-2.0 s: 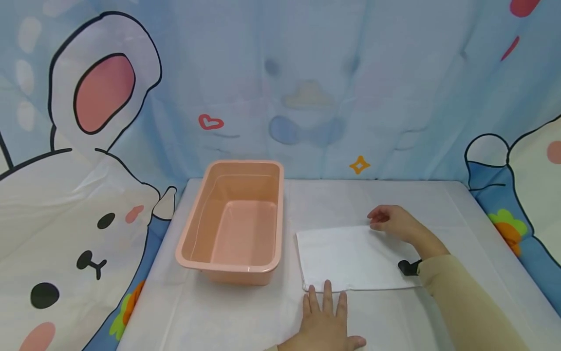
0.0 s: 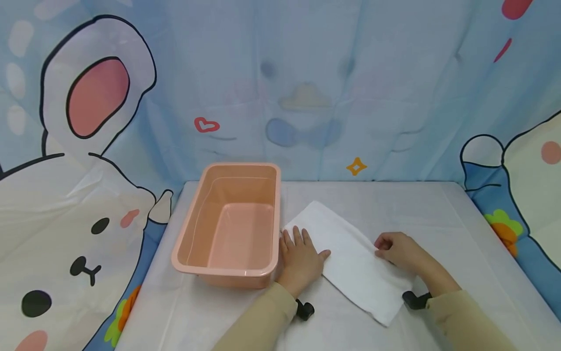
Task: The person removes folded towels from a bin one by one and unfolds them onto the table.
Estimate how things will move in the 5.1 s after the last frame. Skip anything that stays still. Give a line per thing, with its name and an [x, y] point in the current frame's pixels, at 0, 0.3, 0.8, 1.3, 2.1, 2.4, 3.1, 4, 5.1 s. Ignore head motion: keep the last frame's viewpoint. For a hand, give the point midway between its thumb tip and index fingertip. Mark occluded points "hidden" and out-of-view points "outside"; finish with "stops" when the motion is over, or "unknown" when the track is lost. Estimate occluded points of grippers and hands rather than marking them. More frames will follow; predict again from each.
right hand: [388, 249] [386, 256] [380, 266] [388, 263] [359, 241] [342, 242] [319, 259] [340, 246] [375, 228]

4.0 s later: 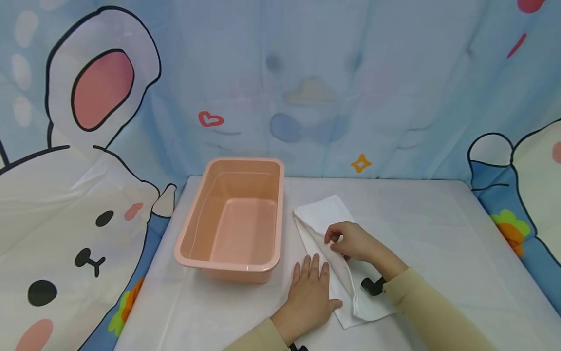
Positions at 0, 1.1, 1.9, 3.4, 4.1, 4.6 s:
white towel: [345, 262] [354, 260] [358, 259] stops
left hand: [348, 278] [349, 276] [339, 276] [331, 266] [365, 244] [365, 244]
right hand: [343, 243] [379, 227] [399, 237] [431, 257] [372, 243] [364, 244]

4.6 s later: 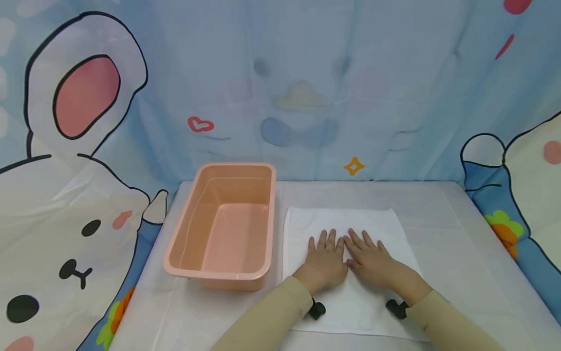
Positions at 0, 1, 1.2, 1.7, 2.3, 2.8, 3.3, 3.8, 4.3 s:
right hand: [358, 247] [366, 227] [368, 225] [380, 217] [391, 217] [373, 243] [364, 267] [376, 278] [388, 288]

